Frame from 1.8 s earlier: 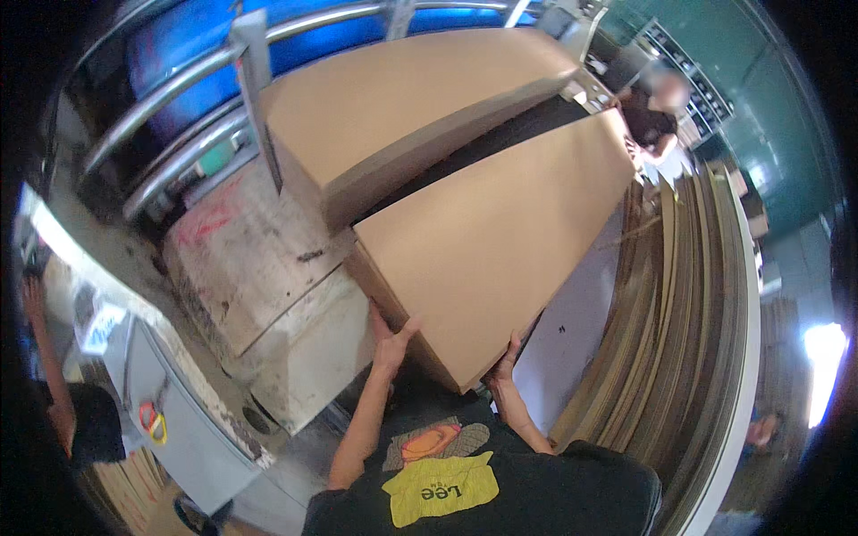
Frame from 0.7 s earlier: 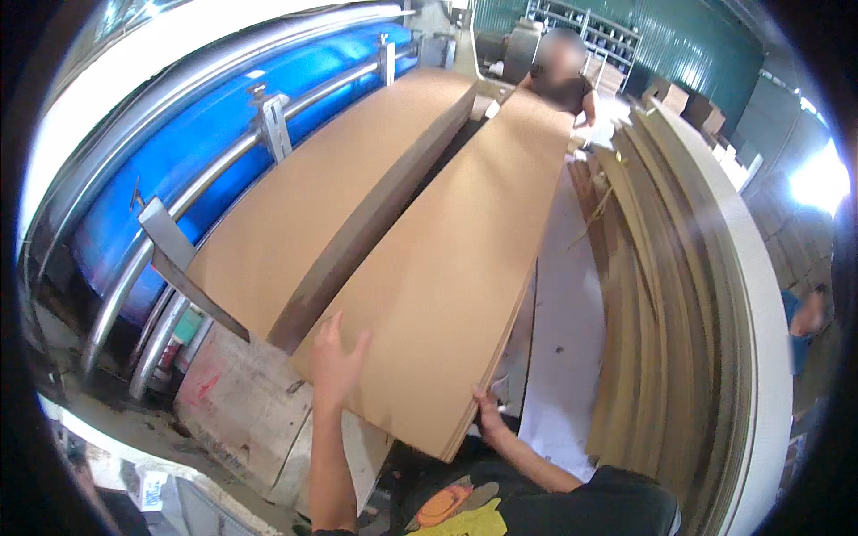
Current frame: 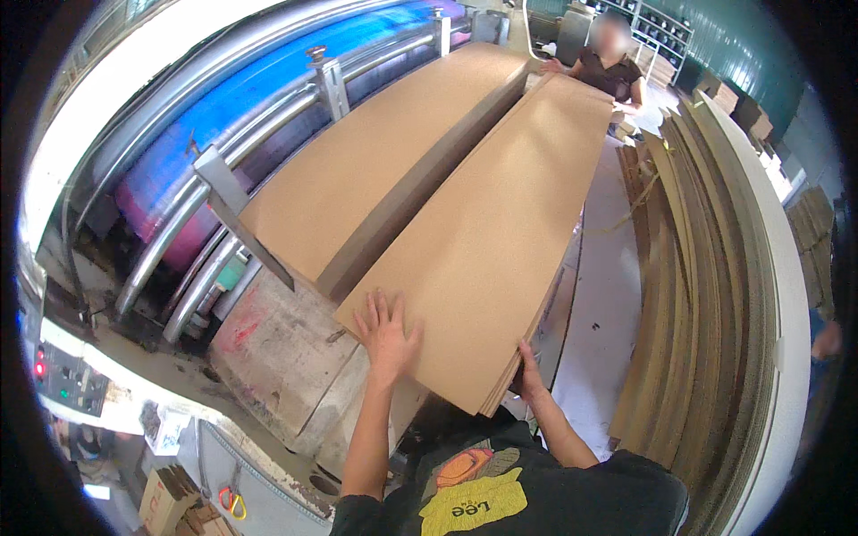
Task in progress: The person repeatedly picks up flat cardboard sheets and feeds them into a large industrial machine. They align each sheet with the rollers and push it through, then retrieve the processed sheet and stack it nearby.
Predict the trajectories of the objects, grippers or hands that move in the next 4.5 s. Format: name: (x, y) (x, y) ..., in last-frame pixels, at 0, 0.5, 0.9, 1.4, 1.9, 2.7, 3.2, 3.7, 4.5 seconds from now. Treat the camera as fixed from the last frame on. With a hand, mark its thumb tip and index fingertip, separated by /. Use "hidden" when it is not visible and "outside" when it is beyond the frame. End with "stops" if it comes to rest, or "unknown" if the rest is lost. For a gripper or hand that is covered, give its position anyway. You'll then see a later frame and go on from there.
stack of flat cardboard sheets: (496, 234) (459, 253) stops
left hand: (418, 323)/(397, 297) (403, 366)/(384, 349) (344, 478)/(346, 471) outside stops
right hand: (518, 342)/(515, 337) (520, 303)/(544, 272) (473, 234)/(488, 209) stops

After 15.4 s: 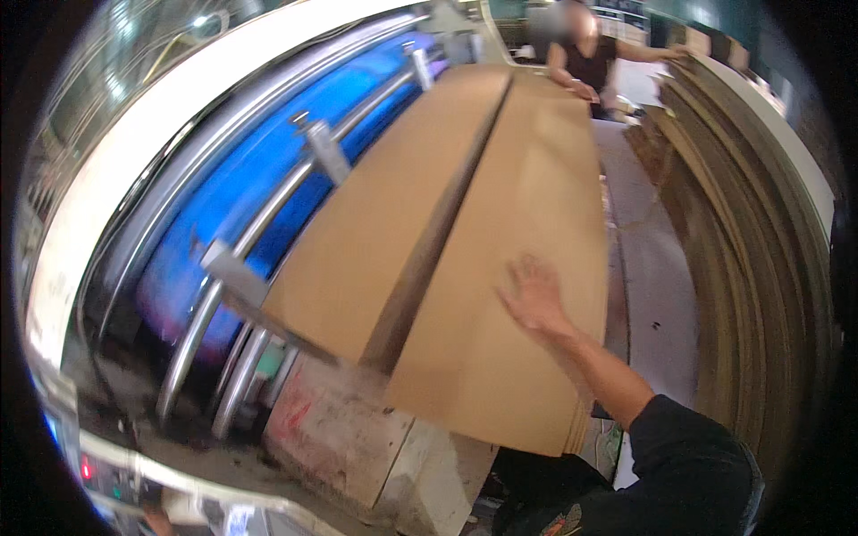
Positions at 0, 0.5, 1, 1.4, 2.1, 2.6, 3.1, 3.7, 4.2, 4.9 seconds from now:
stack of flat cardboard sheets: (395, 208) (395, 208) (395, 208) (395, 208) (395, 208) (395, 208) (395, 208) (395, 208) (391, 234) (395, 241)
right hand: (503, 292)/(515, 264) (517, 277)/(526, 250) (521, 280)/(530, 253) (514, 285)/(523, 256) (508, 287)/(519, 256) (510, 283)/(520, 255) (513, 279)/(523, 251) (515, 278)/(524, 249) (390, 284)/(395, 293) (395, 278)/(388, 284)

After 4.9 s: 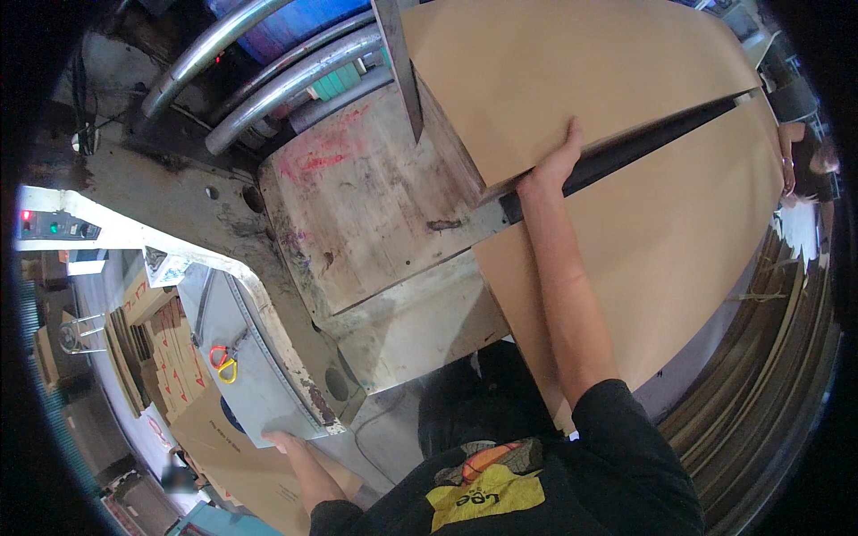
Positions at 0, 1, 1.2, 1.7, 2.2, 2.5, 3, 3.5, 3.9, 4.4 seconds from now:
stack of flat cardboard sheets: (576, 74) (577, 73) (574, 74) (573, 77) (580, 73) (596, 66) (588, 65) (585, 65) (578, 67) (577, 68)
right hand: (577, 119)/(550, 110) (577, 117)/(552, 110) (576, 119)/(551, 111) (564, 125)/(540, 140) (554, 127)/(538, 153) (561, 124)/(533, 128) (567, 128)/(538, 123) (567, 119)/(544, 116) stops

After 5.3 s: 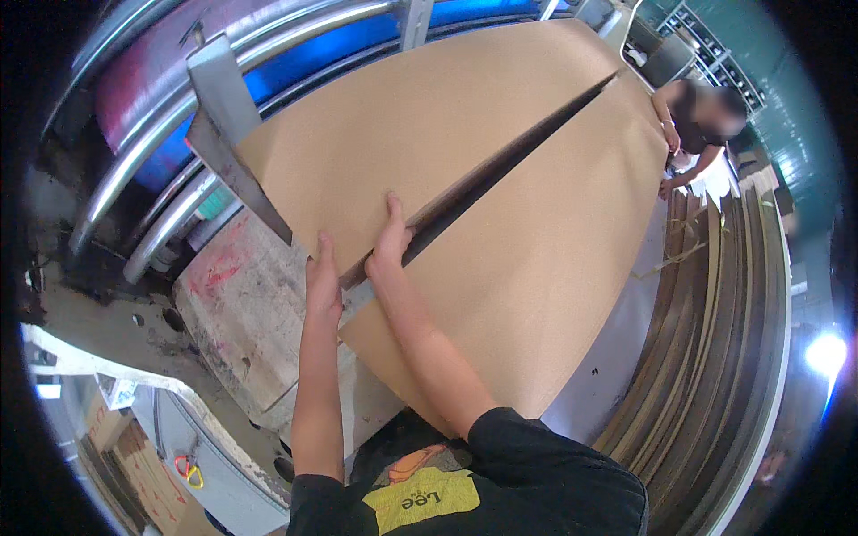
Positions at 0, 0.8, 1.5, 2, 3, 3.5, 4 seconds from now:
stack of flat cardboard sheets: (422, 127) (434, 115) (432, 123) (424, 131) (433, 124) (424, 128) (414, 136)
right hand: (392, 195)/(400, 219) (388, 190)/(392, 212) (391, 185)/(396, 204) (393, 188)/(393, 206) (413, 191)/(393, 196) (415, 191)/(394, 195) (415, 190)/(392, 188)

